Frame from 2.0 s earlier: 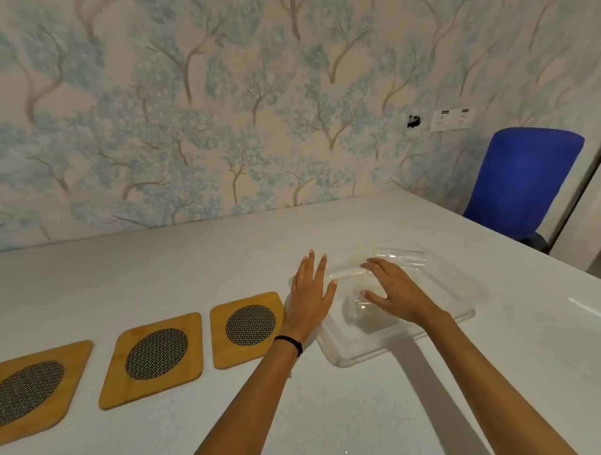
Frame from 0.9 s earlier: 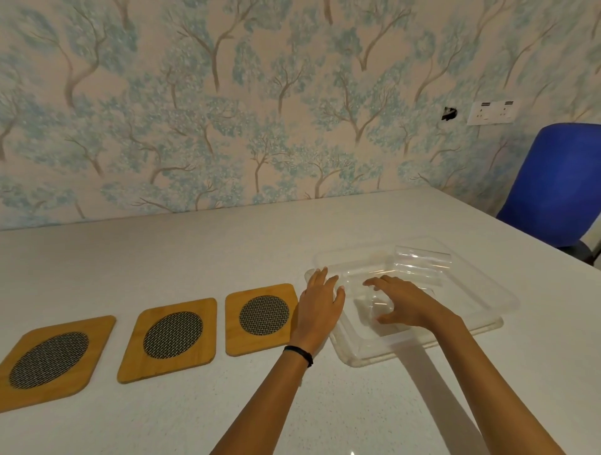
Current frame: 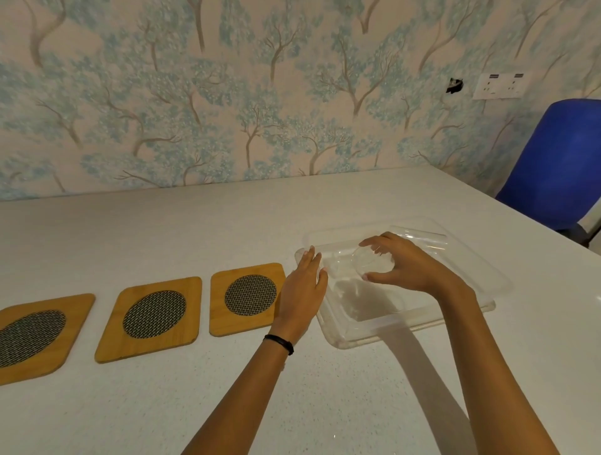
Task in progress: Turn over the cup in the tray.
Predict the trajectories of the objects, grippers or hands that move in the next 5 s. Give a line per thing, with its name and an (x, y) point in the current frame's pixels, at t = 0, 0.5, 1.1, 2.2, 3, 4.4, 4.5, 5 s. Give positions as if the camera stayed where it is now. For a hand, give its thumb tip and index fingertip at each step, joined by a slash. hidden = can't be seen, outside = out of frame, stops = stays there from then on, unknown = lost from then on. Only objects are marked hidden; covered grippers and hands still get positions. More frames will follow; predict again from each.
clear drinking glass: (370, 267) (362, 270) (361, 280) stops
clear drinking glass: (420, 240) (420, 240) (420, 240) (420, 240) (411, 248) (399, 250) (398, 252) (399, 259)
right hand: (361, 275)/(358, 244) (357, 273)/(350, 241) (361, 289)/(344, 255) (401, 256)/(403, 225) (402, 266)/(419, 239) (390, 259)/(388, 219) (389, 259)/(388, 220) (399, 266)/(392, 236)

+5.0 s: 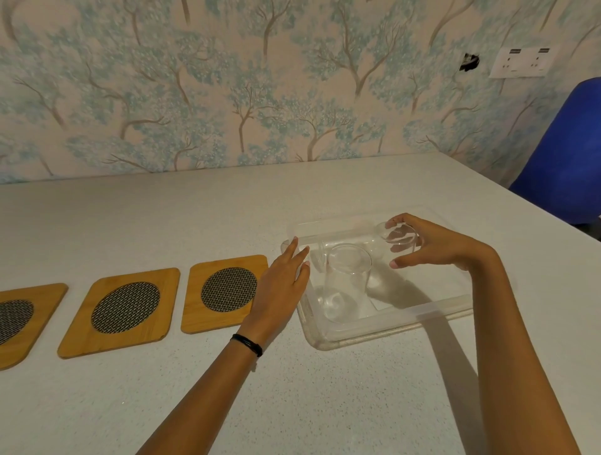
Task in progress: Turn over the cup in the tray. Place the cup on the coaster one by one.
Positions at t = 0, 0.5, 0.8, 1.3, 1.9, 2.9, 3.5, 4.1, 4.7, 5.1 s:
clear drinking glass: (346, 248) (346, 248) (346, 248) (346, 248) (358, 241) (401, 228) (438, 240) (441, 250) stops
left hand: (307, 262)/(309, 243) (307, 262)/(309, 242) (308, 262)/(309, 242) (308, 262)/(310, 242) (308, 262)/(310, 242) (308, 263)/(310, 244) (307, 262)/(310, 244) (307, 263)/(310, 244) (298, 266)/(299, 248) (206, 274)/(211, 259)
right hand: (389, 263)/(385, 229) (399, 267)/(387, 237) (420, 236)/(414, 222) (360, 233)/(349, 223) (369, 242)/(353, 228) (396, 242)/(407, 202) (431, 245)/(440, 215) (439, 248)/(441, 218) (351, 227)/(348, 205) (326, 254)/(333, 233)

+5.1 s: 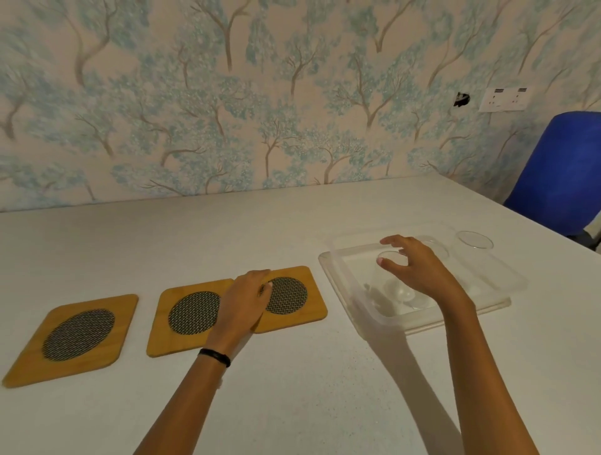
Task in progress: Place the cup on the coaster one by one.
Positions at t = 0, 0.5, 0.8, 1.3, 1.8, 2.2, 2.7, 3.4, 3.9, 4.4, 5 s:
clear drinking glass: (387, 279) (387, 280) (389, 278) (374, 250) (298, 248) (284, 267) stops
clear drinking glass: (423, 263) (423, 263) (423, 263) (423, 263) (423, 263) (423, 263) (423, 263) (423, 263) (417, 267) (419, 262) (386, 217)
left hand: (270, 280)/(270, 268) (254, 299)/(250, 285) (255, 302)/(250, 285) (255, 302)/(250, 286) (255, 302)/(250, 286) (255, 302)/(251, 285) (255, 302)/(250, 286) (255, 303)/(250, 285) (256, 302)/(251, 285) (253, 305)/(249, 287) (203, 306)/(199, 287)
right hand: (378, 259)/(380, 242) (373, 279)/(380, 253) (372, 277)/(381, 252) (361, 246)/(376, 218) (283, 239)/(295, 212) (267, 259)/(274, 233) (266, 263)/(273, 236) (371, 239)/(373, 218) (407, 260)/(417, 238) (407, 256)/(418, 232) (373, 217)/(387, 172)

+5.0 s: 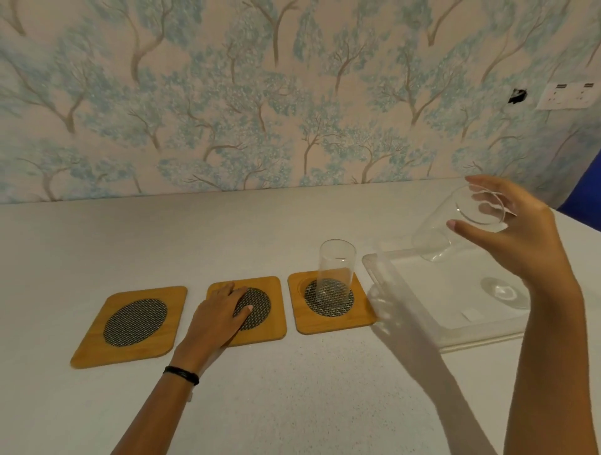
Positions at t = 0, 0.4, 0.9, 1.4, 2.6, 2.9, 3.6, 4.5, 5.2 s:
clear drinking glass: (457, 223) (333, 226) (249, 264) (243, 283) stops
clear drinking glass: (526, 274) (526, 274) (526, 274) (526, 274) (526, 274) (526, 274) (526, 274) (513, 259) (389, 254)
left hand: (250, 303)/(245, 283) (232, 312)/(228, 290) (222, 321)/(227, 287) (222, 321)/(227, 287) (299, 314)/(305, 296) (378, 313)/(380, 293) (425, 299)/(409, 270) (419, 308)/(411, 278) (302, 333)/(308, 322)
right hand: (447, 223)/(465, 175) (324, 232)/(333, 179) (238, 263)/(242, 227) (230, 280)/(230, 253) (300, 246)/(292, 235) (393, 231)/(384, 220) (542, 236)/(540, 222) (505, 248)/(524, 222) (376, 247)/(391, 207)

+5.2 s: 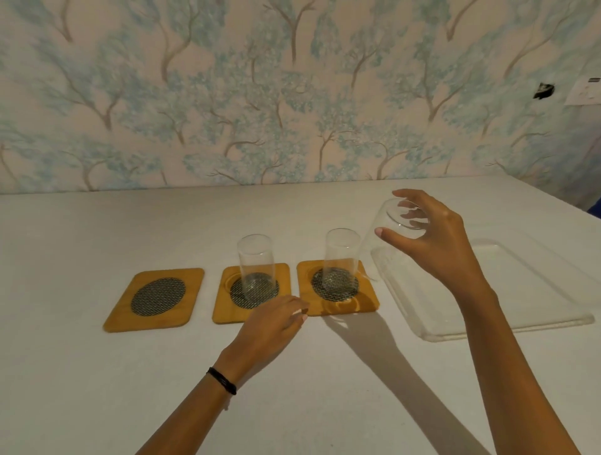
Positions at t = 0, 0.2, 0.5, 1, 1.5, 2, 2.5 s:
clear drinking glass: (388, 239) (330, 251) (251, 264) (172, 267) (136, 268) (129, 272) (132, 276)
left hand: (306, 313)/(312, 304) (263, 317)/(269, 309) (198, 322)/(204, 306) (128, 320)/(133, 301) (123, 318)/(127, 303) (126, 317)/(128, 300) (126, 315)/(128, 298)
right hand: (375, 231)/(391, 195) (318, 243)/(329, 203) (239, 258)/(249, 217) (161, 259)/(174, 221) (123, 261)/(136, 228) (114, 268)/(127, 239) (116, 270)/(127, 241)

